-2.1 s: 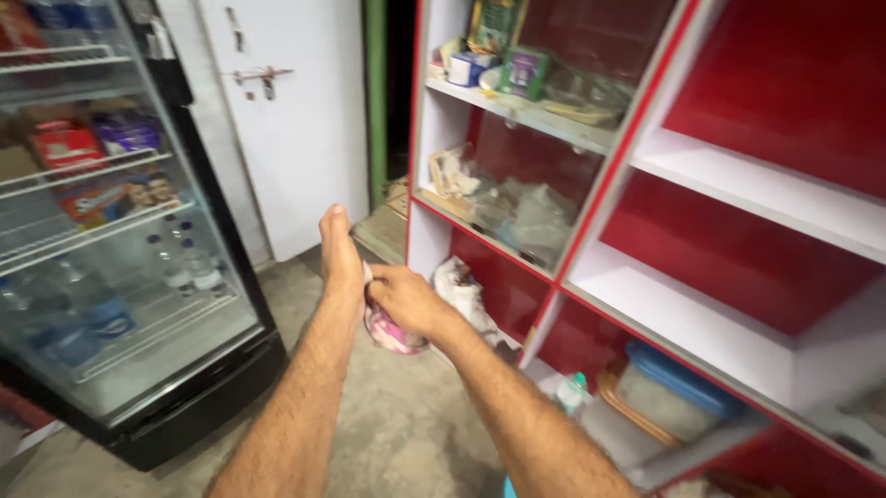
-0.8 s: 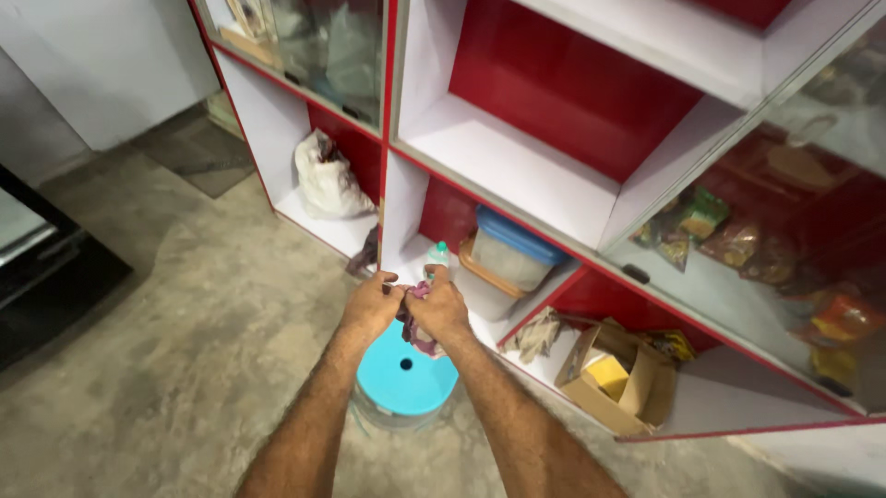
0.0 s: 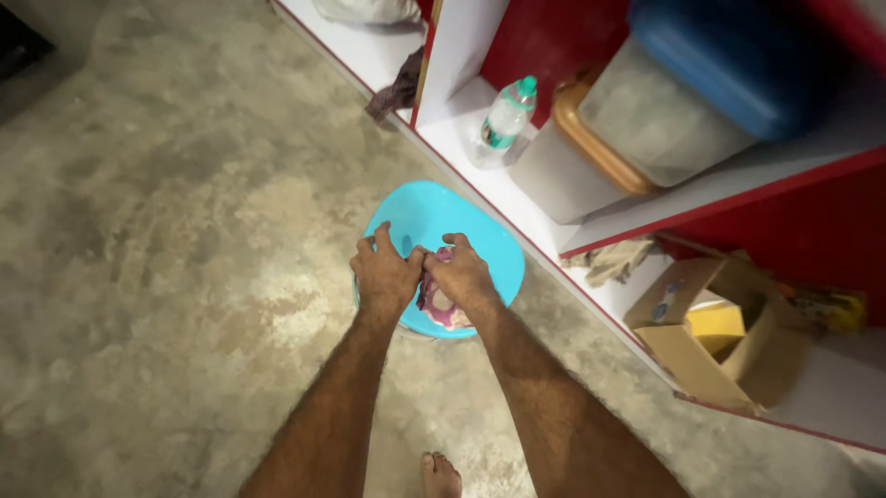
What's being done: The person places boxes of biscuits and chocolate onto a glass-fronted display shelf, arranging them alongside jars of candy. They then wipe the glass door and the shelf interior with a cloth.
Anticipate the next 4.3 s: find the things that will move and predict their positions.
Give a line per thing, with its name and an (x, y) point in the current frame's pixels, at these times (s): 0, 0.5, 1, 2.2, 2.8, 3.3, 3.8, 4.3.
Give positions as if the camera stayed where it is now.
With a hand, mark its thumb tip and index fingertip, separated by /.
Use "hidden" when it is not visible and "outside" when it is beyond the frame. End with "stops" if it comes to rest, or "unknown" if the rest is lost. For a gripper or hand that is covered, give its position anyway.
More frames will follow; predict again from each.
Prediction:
pink and white patterned cloth: (440, 293) (420, 288) (305, 294) hidden outside outside outside outside
stool with turquoise seat: (443, 259) (450, 256) (363, 250) hidden outside outside outside outside
left hand: (422, 251)/(383, 222) (397, 255)/(356, 237) (278, 291)/(219, 247) unknown
right hand: (425, 259)/(450, 238) (401, 261)/(428, 226) (278, 304)/(308, 220) unknown

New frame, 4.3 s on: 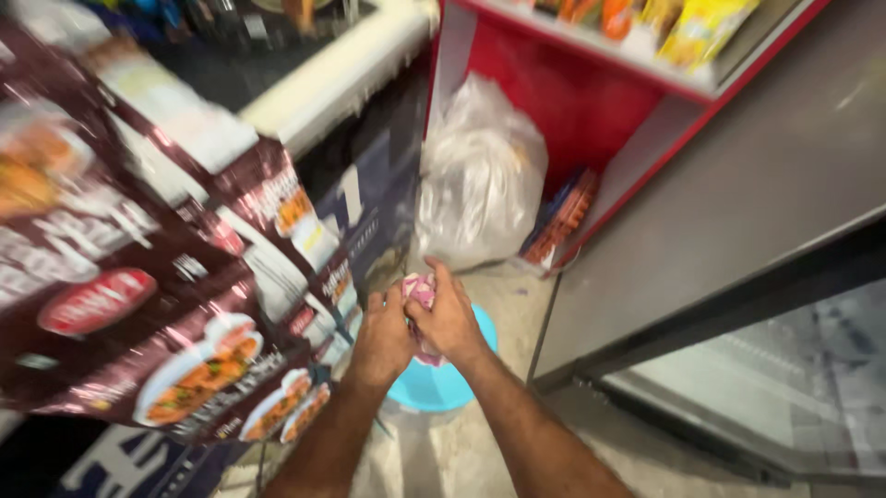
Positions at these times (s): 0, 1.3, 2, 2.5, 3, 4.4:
pink and white patterned cloth: (419, 307) outside outside outside hidden hidden
left hand: (412, 322)/(400, 279) outside outside outside unknown
right hand: (411, 301)/(431, 255) outside outside outside unknown

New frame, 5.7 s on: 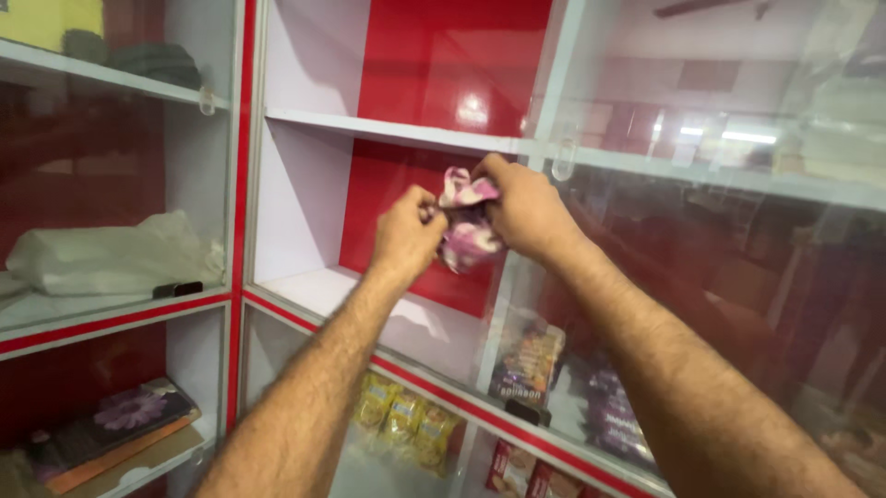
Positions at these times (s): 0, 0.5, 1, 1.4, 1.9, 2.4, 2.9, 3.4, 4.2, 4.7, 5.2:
pink and white patterned cloth: (468, 219) (459, 52) (478, 137) hidden hidden hidden hidden (342, 102) (409, 105) (404, 102) (344, 25)
left hand: (445, 213)/(437, 210) (429, 84)/(444, 58) (439, 107)/(434, 110) (428, 97)/(426, 88) (430, 97)/(423, 77) (434, 103)/(430, 115) (422, 97)/(411, 86) (400, 112)/(384, 73) (371, 78)/(351, 41) (349, 81)/(338, 76) (350, 103)/(314, 67)
right hand: (489, 199)/(479, 176) (459, 63)/(473, 32) (452, 115)/(463, 130) (448, 117)/(449, 127) (450, 123)/(449, 129) (442, 123)/(441, 129) (430, 113)/(429, 118) (411, 120)/(416, 106) (418, 112)/(421, 111) (407, 60)/(411, 63) (384, 69)/(389, 75)

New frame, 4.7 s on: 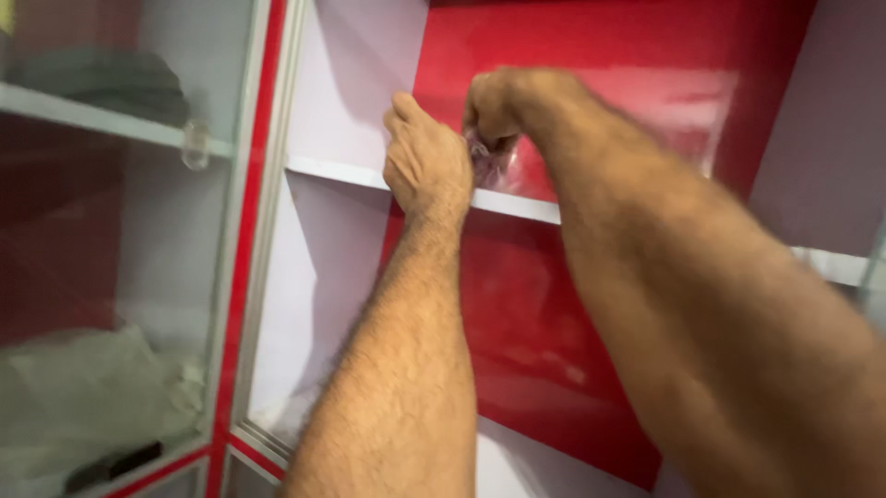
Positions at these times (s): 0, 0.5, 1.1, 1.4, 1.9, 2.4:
pink and white patterned cloth: (489, 156) (421, 43) (442, 160) (451, 169) (451, 145) (384, 64)
left hand: (435, 127)/(414, 118) (421, 157)/(369, 103) (411, 133)/(347, 82) (428, 159)/(414, 160) (402, 150)/(357, 91) (395, 140)/(361, 119)
right hand: (506, 99)/(504, 103) (476, 109)/(474, 118) (425, 143)/(426, 153) (420, 119)/(425, 143) (415, 161)/(416, 174) (458, 133)/(462, 144)

